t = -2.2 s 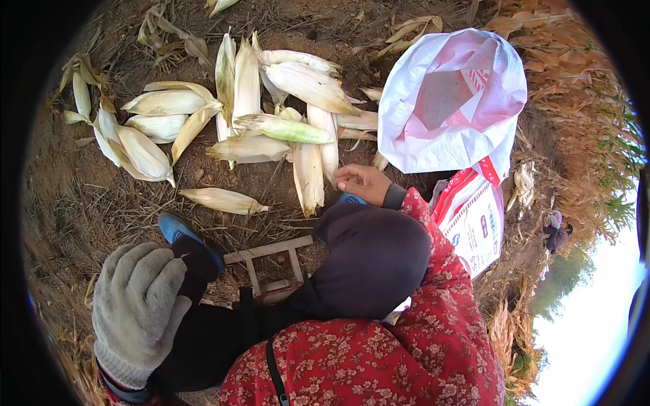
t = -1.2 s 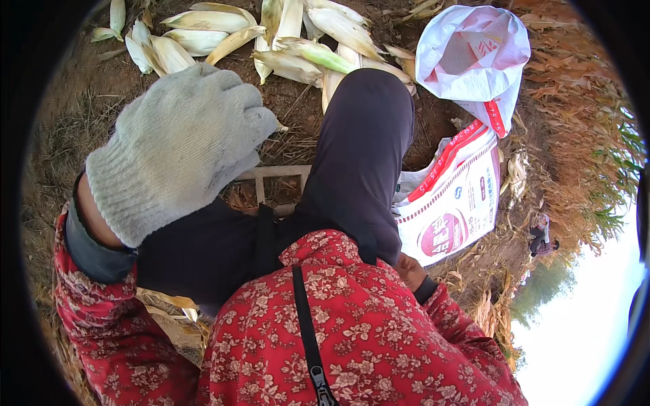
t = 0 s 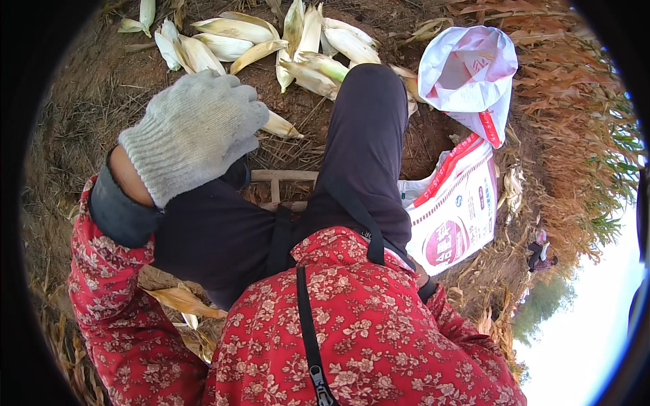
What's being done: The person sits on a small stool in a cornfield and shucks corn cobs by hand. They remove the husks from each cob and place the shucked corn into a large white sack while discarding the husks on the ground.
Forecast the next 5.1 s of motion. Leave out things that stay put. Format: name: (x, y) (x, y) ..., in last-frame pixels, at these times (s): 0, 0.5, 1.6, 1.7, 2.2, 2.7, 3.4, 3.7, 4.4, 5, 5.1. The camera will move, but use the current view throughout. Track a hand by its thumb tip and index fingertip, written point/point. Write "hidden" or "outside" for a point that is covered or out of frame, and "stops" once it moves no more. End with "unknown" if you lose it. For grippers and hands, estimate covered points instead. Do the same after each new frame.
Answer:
flat white sack with maroon print: (459, 211) (459, 211) (459, 211) (459, 211) (459, 211) (459, 211) (459, 211) (462, 209) (478, 218) (542, 83) (547, 47)
green knit glove with red cuff: hidden hidden hidden (414, 258) (405, 233) (432, 219) (294, 82) (279, 93) (288, 90) (318, 79) (316, 70)
left hand: (238, 141)/(247, 118) (236, 142)/(243, 122) (226, 145)/(234, 124) (229, 145)/(236, 124) (228, 142)/(236, 120) (228, 140)/(233, 120) (281, 96)/(331, 42) (268, 105)/(316, 54) (269, 102)/(319, 54) (295, 83)/(336, 50) (290, 73)/(332, 40)
right hand: (399, 265)/(389, 245) (389, 261)/(378, 242) (402, 262)/(395, 253) (417, 264)/(412, 259) (386, 242)/(399, 208) (422, 209)/(428, 200) (416, 100)/(417, 86) (430, 192)/(447, 201) (478, 240)/(475, 243) (594, 180)/(595, 195) (592, 154)/(595, 168)

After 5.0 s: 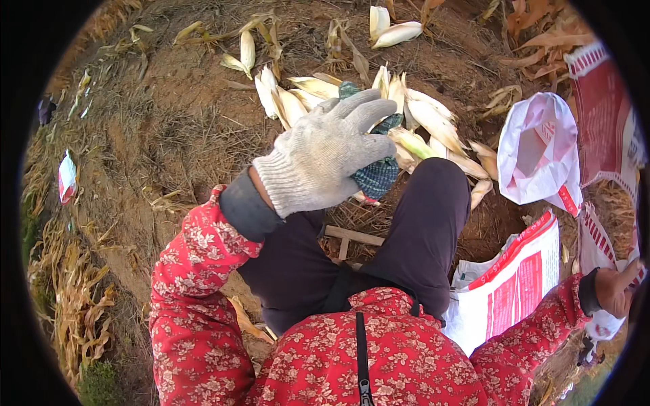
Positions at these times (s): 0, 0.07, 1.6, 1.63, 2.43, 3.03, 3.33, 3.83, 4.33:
flat white sack with maroon print: (604, 152) (604, 106) (631, 230) (627, 235) (546, 272) stops
green knit glove with red cuff: (376, 171) (373, 163) (171, 153) (175, 144) (370, 119) (406, 139) (392, 142) (394, 146) (376, 86)
left hand: (358, 171)/(391, 146) (354, 163)/(386, 138) (149, 141)/(157, 143) (154, 132)/(161, 134) (374, 72)/(386, 89) (379, 137)/(383, 125) (387, 141)/(391, 127) (371, 128)/(384, 118) (342, 79)/(349, 85)

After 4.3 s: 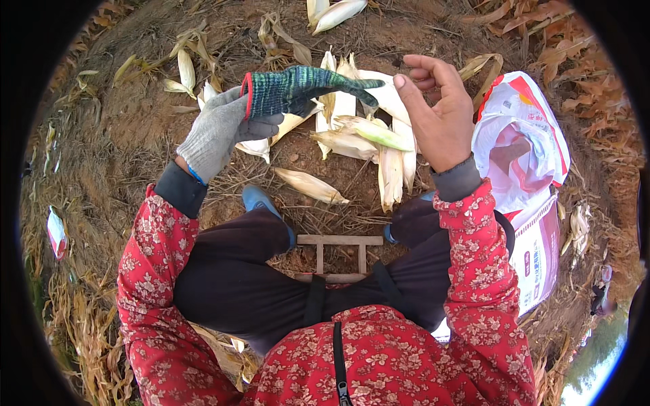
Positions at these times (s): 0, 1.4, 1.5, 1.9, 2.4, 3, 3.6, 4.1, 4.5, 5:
green knit glove with red cuff: (300, 89) (279, 94) (278, 91) (340, 90) (331, 111) (333, 100) (340, 69) (313, 83) (320, 66) (343, 95)
left hand: (256, 95)/(269, 96) (313, 144)/(298, 141) (318, 146)/(307, 143) (326, 127)/(325, 109) (338, 159)/(310, 163) (317, 143)/(319, 110) (321, 124)/(300, 123) (331, 170)/(307, 171) (336, 164)/(301, 161) (315, 132)/(306, 115)
right hand: (396, 82)/(407, 67) (315, 141)/(311, 140) (315, 126)/(304, 122) (352, 91)/(312, 92) (330, 118)/(323, 113) (326, 102)/(317, 96) (348, 71)/(336, 61) (349, 66)/(310, 62) (337, 68)/(309, 43) (313, 128)/(308, 109)

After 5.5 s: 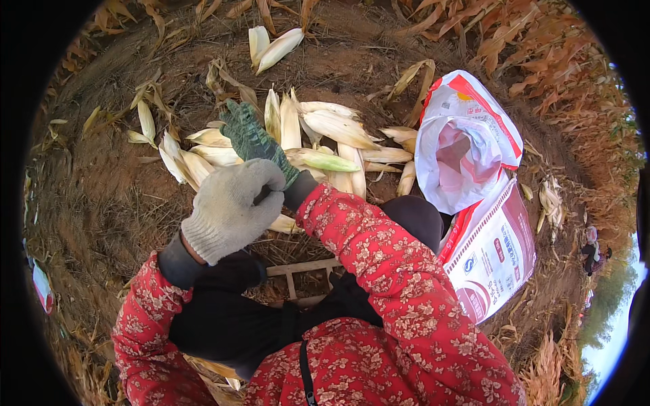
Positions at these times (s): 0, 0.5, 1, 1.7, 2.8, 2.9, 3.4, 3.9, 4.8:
ear of corn: (284, 224) (284, 224) (284, 224) (284, 224) (268, 224) (261, 234) (253, 170) (283, 170) (359, 121)
green knit glove with red cuff: (256, 142) (276, 146) (277, 157) (299, 149) (293, 236) (291, 237) (286, 184) (326, 153) (375, 184)
left hand: (270, 199)/(267, 191) (262, 192)/(263, 169) (261, 210)/(264, 202) (222, 180)/(231, 167) (190, 176)/(190, 165) (189, 179)/(188, 168) (204, 168)/(196, 159) (263, 91)/(252, 85) (328, 104)/(333, 110)
right hand: (240, 130)/(231, 121) (277, 116)/(259, 113) (274, 118)/(256, 113) (279, 142)/(277, 142) (279, 248)/(287, 237) (279, 253)/(282, 240) (244, 184)/(254, 160) (258, 72)/(243, 62) (347, 146)/(348, 141)

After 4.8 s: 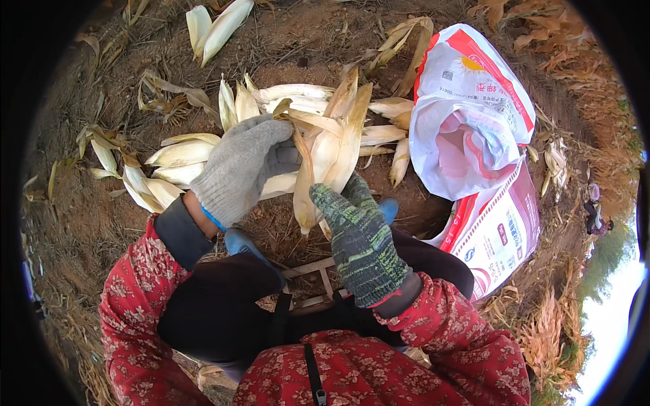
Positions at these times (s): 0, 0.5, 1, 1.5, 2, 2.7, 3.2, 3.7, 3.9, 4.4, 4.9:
ear of corn: (330, 152) (338, 229) (328, 205) (257, 205) (206, 219) (247, 295) (316, 247) (360, 170) (306, 192) (253, 242) (292, 190)
green knit glove with red cuff: (360, 239) (360, 258) (366, 200) (314, 232) (317, 209) (326, 255) (359, 187) (394, 151) (351, 172) (311, 220) (350, 173)
left hand: (281, 128)/(292, 130) (258, 240)/(289, 215) (255, 304)/(274, 290) (252, 214)/(244, 200) (187, 188)/(204, 177) (209, 234)/(229, 219) (271, 294)/(295, 262) (271, 309)/(281, 300) (248, 255)/(239, 215) (223, 177)/(232, 182) (265, 265)/(269, 259)
right hand: (316, 193)/(320, 171) (356, 194)/(328, 176) (327, 147)/(314, 148) (252, 223)/(259, 195) (238, 187)/(268, 138) (286, 190)/(240, 181) (371, 112)/(322, 101) (403, 81)/(357, 80) (309, 119)/(294, 125) (268, 159)/(238, 165) (304, 128)/(297, 123)

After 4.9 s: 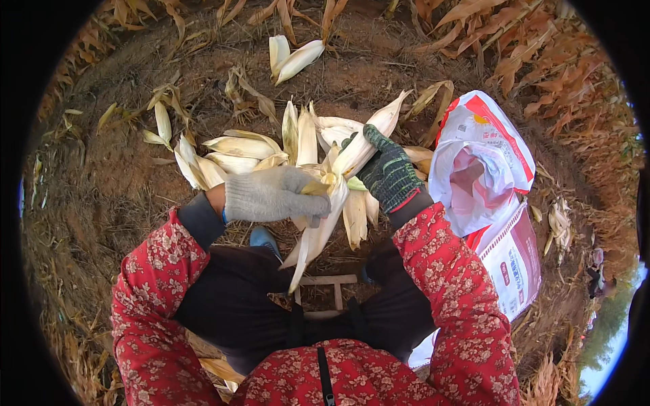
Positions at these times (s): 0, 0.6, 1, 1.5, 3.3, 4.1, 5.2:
ear of corn: (361, 147) (328, 144) (328, 153) (354, 155) (359, 147) (300, 159) (321, 147)
green knit glove with red cuff: (386, 173) (362, 186) (356, 192) (389, 170) (393, 167) (354, 185) (371, 174)
left hand: (322, 203)/(320, 210) (313, 152)/(303, 153) (297, 133)/(301, 140) (298, 233)/(293, 228) (293, 237)/(295, 224) (288, 128)/(293, 146) (299, 161)/(302, 120)
right hand: (362, 133)/(355, 131) (318, 172)/(334, 147) (305, 176)/(315, 157) (360, 127)/(350, 127) (353, 133)/(355, 128) (305, 186)/(320, 163) (340, 139)/(334, 131)

